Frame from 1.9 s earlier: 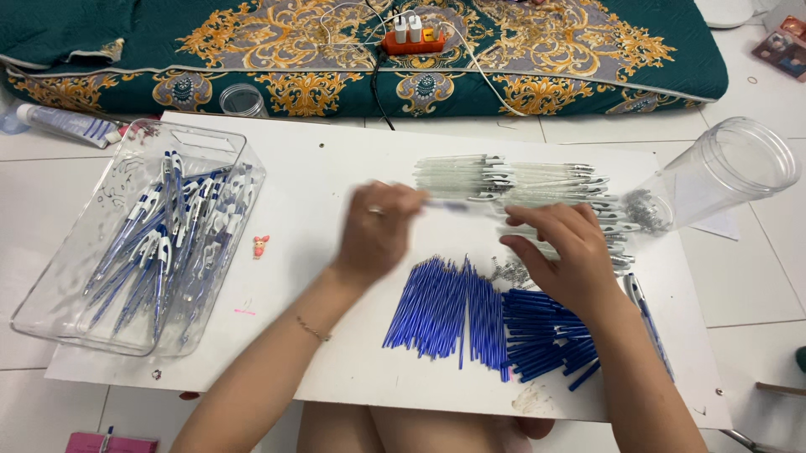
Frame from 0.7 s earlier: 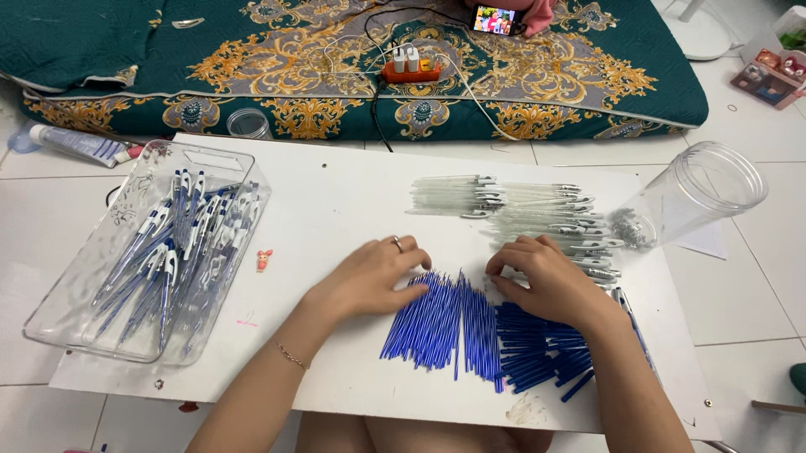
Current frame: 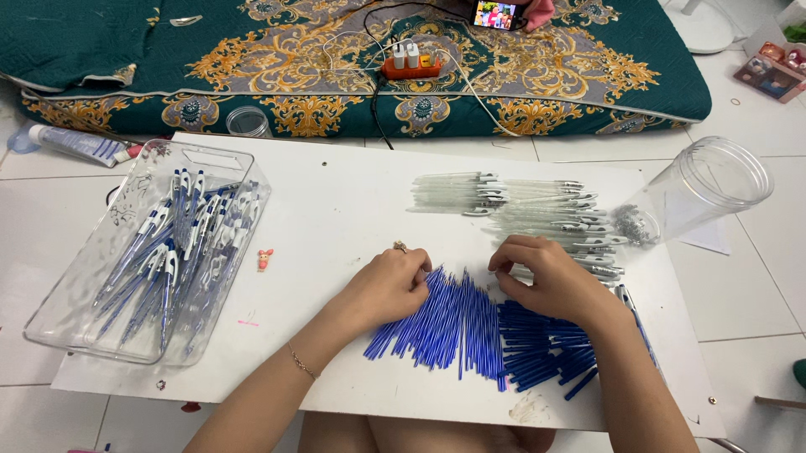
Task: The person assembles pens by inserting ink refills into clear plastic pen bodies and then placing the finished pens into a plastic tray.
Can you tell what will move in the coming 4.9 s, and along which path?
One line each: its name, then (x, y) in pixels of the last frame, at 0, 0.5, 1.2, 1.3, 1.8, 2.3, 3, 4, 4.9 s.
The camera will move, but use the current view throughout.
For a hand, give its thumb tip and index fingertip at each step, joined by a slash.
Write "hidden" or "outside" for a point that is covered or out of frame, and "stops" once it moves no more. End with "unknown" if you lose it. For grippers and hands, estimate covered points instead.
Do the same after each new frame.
blue ink refill: (393, 325) (383, 320) (437, 292) (437, 292) (433, 289) (427, 272) (435, 287) (439, 299) (384, 312)
small metal spring: hidden (488, 264) (467, 261) (467, 263) (463, 266) (454, 254) (468, 270) hidden hidden
left hand: (419, 286)/(426, 275) (430, 270)/(444, 268) (458, 277)/(457, 282) (460, 279)/(457, 282) (459, 272)/(458, 282) (449, 260)/(443, 274) (460, 275)/(463, 283) (465, 297)/(468, 280) (416, 289)/(394, 272)
right hand: (499, 274)/(493, 274) (493, 266)/(488, 263) (473, 272)/(460, 246) (473, 274)/(463, 241) (469, 269)/(456, 255) (460, 293)/(444, 278) (476, 282)/(464, 271) (460, 286)/(453, 287) (484, 214)/(477, 199)

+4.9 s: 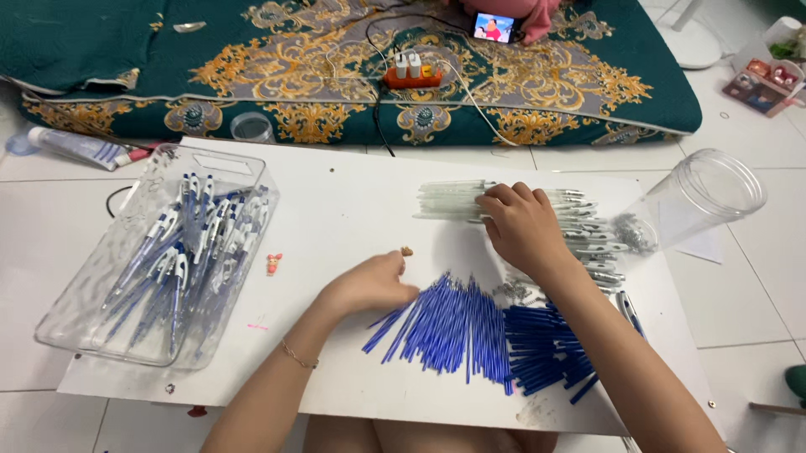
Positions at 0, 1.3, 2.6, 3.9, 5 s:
blue ink refill: (393, 316) (442, 277) (398, 216) hidden hidden
clear pen body with white clip: hidden (500, 239) (441, 257) (417, 276) (449, 282)
dark blue pen plunger tube: hidden hidden hidden (532, 315) (507, 276)
left hand: (425, 293)/(402, 277) (449, 270)/(472, 241) (436, 254)/(450, 247) (422, 250)/(439, 246) (474, 284)/(472, 282)
right hand: (490, 221)/(483, 206) (493, 247)/(489, 234) (549, 317)/(547, 311) (533, 317)/(533, 314) (496, 269)/(495, 273)

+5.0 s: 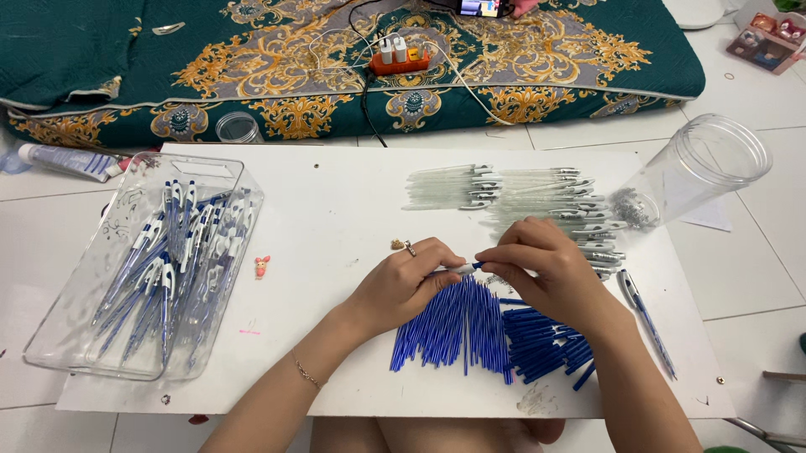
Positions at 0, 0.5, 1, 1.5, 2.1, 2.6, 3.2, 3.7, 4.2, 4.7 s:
clear pen body with white clip: (435, 273) (423, 265) (423, 264) (426, 266) (424, 268) (294, 215) hidden hidden hidden hidden
dark blue pen plunger tube: (494, 263) (493, 247) (481, 251) (473, 265) (468, 265) hidden hidden hidden hidden hidden
bunch of clear pen bodies: (453, 187) (453, 187) (453, 187) (453, 187) (453, 187) (453, 187) (453, 187) (454, 193) (445, 219) (448, 218)
left hand: (460, 274)/(458, 272) (447, 263)/(452, 258) (444, 260)/(450, 257) (447, 267)/(453, 251) (451, 271)/(454, 254) (312, 211)/(327, 193) (287, 207)/(284, 194) (461, 191)/(461, 167) (451, 217)/(448, 192) (446, 228)/(442, 224)
right hand: (482, 257)/(481, 261) (498, 246)/(491, 242) (488, 245)/(485, 251) (474, 267)/(471, 261) (474, 262)/(469, 256) (455, 267)/(448, 248) (430, 311)/(459, 315) (467, 275)/(485, 281) (488, 240)/(489, 241) (475, 284)/(465, 282)

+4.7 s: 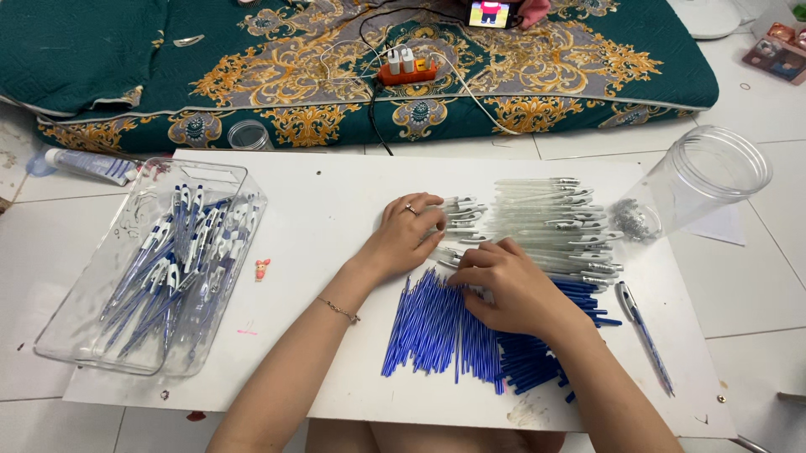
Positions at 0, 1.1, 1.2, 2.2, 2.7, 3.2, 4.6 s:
bunch of clear pen bodies: (443, 225) (440, 220) (440, 220) (430, 213) stops
clear pen body with white clip: hidden hidden hidden (447, 316) (461, 301) (416, 228) (436, 262)
blue ink refill: hidden hidden hidden hidden (448, 261) (436, 211) (502, 208)
left hand: (442, 235)/(439, 231) (441, 239)/(441, 233) (441, 235)/(441, 231) (444, 315)/(465, 317) (456, 307)/(463, 304) (449, 224)/(449, 215) (433, 261)/(441, 259)
right hand: (466, 291)/(457, 289) (481, 268)/(484, 265) (482, 263)/(471, 252) (493, 236)/(484, 231) (489, 239)/(477, 231) (466, 254)/(458, 249) (490, 234)/(488, 227)

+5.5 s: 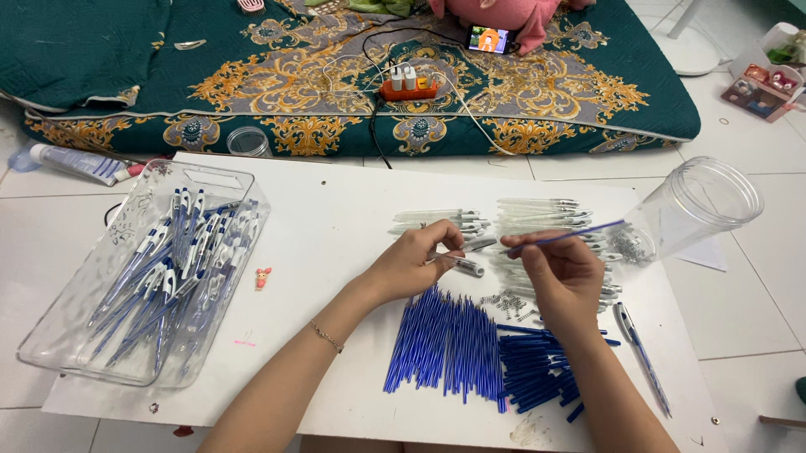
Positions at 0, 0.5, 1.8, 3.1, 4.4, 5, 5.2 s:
clear pen body with white clip: (447, 260) (446, 261) (481, 245) (460, 238) (447, 240) stops
blue ink refill: (564, 235) (510, 279) hidden hidden hidden hidden hidden
dark blue pen plunger tube: hidden hidden hidden (519, 260) (482, 251) (499, 245) (471, 241)
left hand: (460, 256)/(462, 249) (461, 258)/(460, 252) (472, 254)/(488, 260) (462, 241)/(473, 235) (447, 230)/(451, 244) (442, 223)/(447, 236) (446, 229)/(453, 239)
right hand: (524, 247)/(525, 242) (479, 272)/(480, 271) (516, 248)/(523, 228) (520, 270)/(522, 265) (500, 253)/(492, 257) (508, 242)/(507, 246) (505, 245)/(499, 250)

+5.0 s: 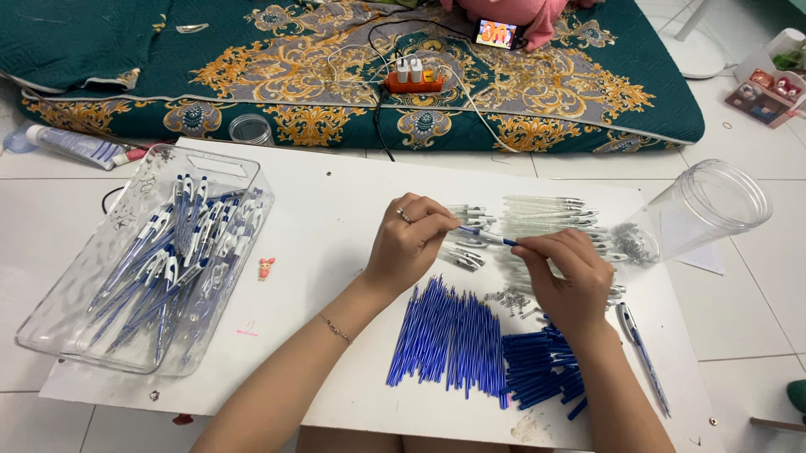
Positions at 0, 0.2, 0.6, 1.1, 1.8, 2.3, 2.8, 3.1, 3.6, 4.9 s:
clear pen body with white clip: (453, 229) (455, 231) (454, 232) (455, 233) (187, 222) hidden hidden hidden hidden hidden
dark blue pen plunger tube: (508, 242) (479, 237) (475, 236) (474, 236) hidden hidden hidden hidden hidden hidden
blue ink refill: hidden hidden hidden hidden hidden hidden (385, 334) (418, 282) (430, 273) (481, 266)
left hand: (450, 218)/(455, 231) (454, 224)/(461, 235) (454, 224)/(458, 237) (451, 226)/(458, 235) (223, 207)/(214, 193) (442, 288)/(438, 286) (424, 287)/(410, 289) (438, 270)/(424, 283) (452, 262)/(442, 271) (479, 264)/(480, 271)
right hand: (517, 239)/(515, 243) (513, 242)/(507, 247) (506, 242)/(505, 243) (508, 239)/(503, 237) (483, 272)/(474, 273) (499, 294)/(499, 289) (488, 298)/(499, 297) (494, 294)/(492, 288) (494, 298)/(496, 291) (507, 251)/(505, 244)

